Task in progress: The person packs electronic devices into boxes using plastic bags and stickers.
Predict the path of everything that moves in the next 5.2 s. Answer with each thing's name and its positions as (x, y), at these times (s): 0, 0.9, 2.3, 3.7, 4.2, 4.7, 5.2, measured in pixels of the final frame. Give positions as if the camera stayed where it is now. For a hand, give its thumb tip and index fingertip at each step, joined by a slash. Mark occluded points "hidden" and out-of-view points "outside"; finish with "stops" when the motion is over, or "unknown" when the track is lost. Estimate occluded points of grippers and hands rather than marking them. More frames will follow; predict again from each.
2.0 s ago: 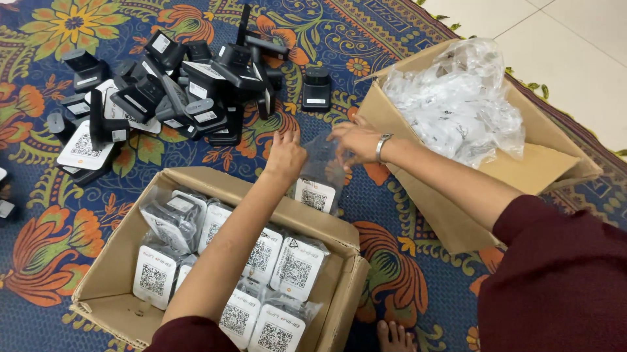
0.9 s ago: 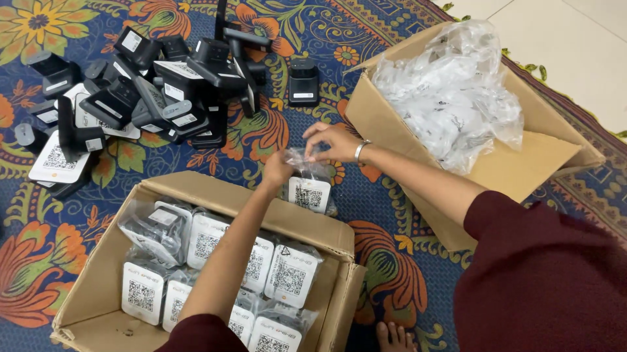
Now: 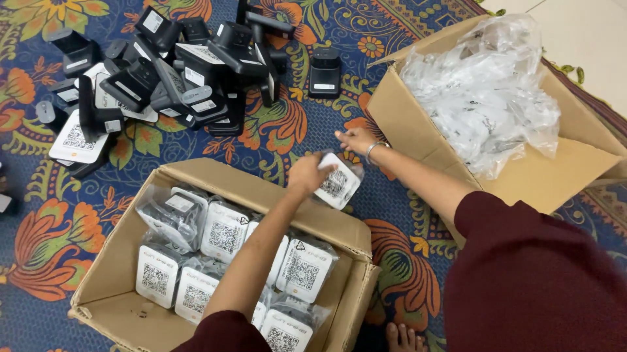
QR code device wrapped in plastic: (337, 181) (229, 233) (218, 234) stops
clear plastic bag: hidden hidden hidden (387, 53) (287, 65) (256, 101) (246, 113)
left hand: (336, 167)/(325, 155) (227, 226)/(228, 206) (274, 125)/(271, 116) (331, 119)/(324, 116) (233, 84)/(244, 100) (200, 97)/(199, 108) (197, 115)/(199, 125)
right hand: (336, 134)/(343, 145) (245, 224)/(235, 178) (280, 136)/(283, 145) (349, 93)/(348, 63) (253, 88)/(237, 86) (312, 67)/(318, 84) (274, 86)/(281, 91)

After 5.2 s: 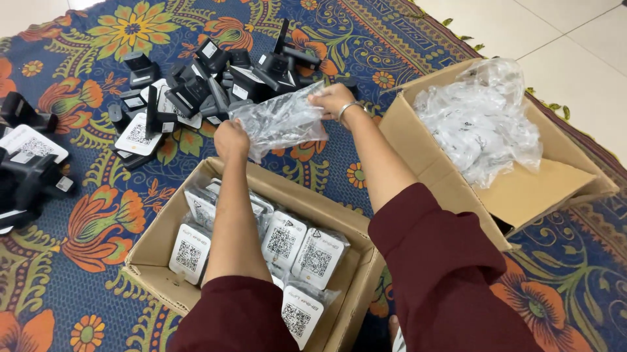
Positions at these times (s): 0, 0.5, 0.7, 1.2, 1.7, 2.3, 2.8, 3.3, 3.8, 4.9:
clear plastic bag: (279, 119) (276, 106) (272, 104) (269, 98) (268, 113) (276, 105) (278, 101) (289, 100) (291, 102) (306, 126)
left hand: (236, 119)/(236, 128) (228, 119)/(228, 126) (223, 116)/(224, 126) (222, 113)/(226, 123) (210, 119)/(214, 125) (222, 109)/(226, 117) (225, 106)/(228, 115) (231, 96)/(233, 106) (233, 96)/(234, 107) (322, 96)/(305, 89)
right hand: (307, 96)/(311, 102) (335, 77)/(339, 90) (333, 68)/(332, 90) (307, 96)/(310, 96) (307, 109)/(304, 105) (312, 80)/(300, 99) (306, 77)/(305, 65) (334, 63)/(325, 62) (345, 62)/(335, 56) (326, 58)/(309, 76)

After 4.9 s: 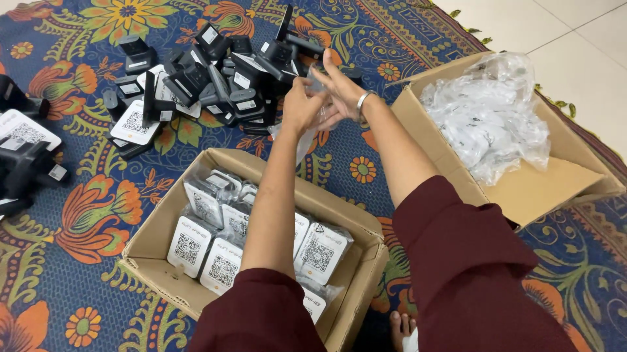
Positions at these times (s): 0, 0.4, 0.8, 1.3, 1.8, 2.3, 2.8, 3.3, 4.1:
clear plastic bag: (308, 122) (311, 124) (310, 132) (308, 144) (308, 155) (299, 149) (313, 119) (285, 101) (292, 160)
black device with white QR code face: (352, 75) (352, 75) (352, 75) (352, 75) (350, 67) (351, 101) (357, 137) (393, 93) (359, 155)
left hand: (325, 91)/(308, 83) (329, 104)/(311, 90) (308, 122)/(313, 119) (327, 136)/(326, 133) (330, 148)/(333, 137) (325, 142)/(321, 136) (305, 124)/(305, 110) (267, 116)/(278, 86) (285, 134)/(296, 99)
right hand: (331, 51)/(312, 69) (319, 62)/(309, 80) (362, 93)/(361, 97) (334, 132)/(344, 104) (329, 114)/(339, 93) (338, 164)/(338, 137) (352, 183)/(349, 163) (388, 82)/(384, 89) (343, 119)/(336, 121)

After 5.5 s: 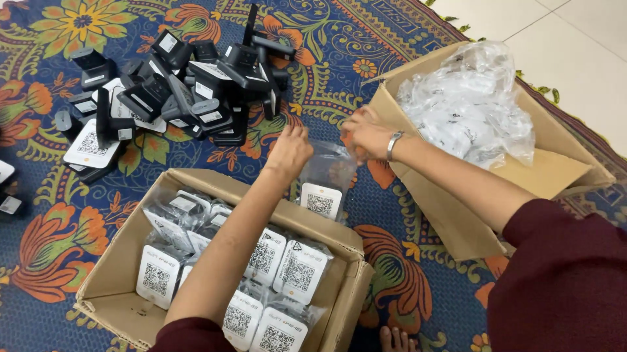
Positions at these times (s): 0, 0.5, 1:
left hand: (296, 156)/(302, 149) (297, 182)/(302, 156) (319, 161)/(315, 149)
right hand: (360, 159)/(356, 159) (347, 186)/(331, 156) (330, 174)/(332, 171)

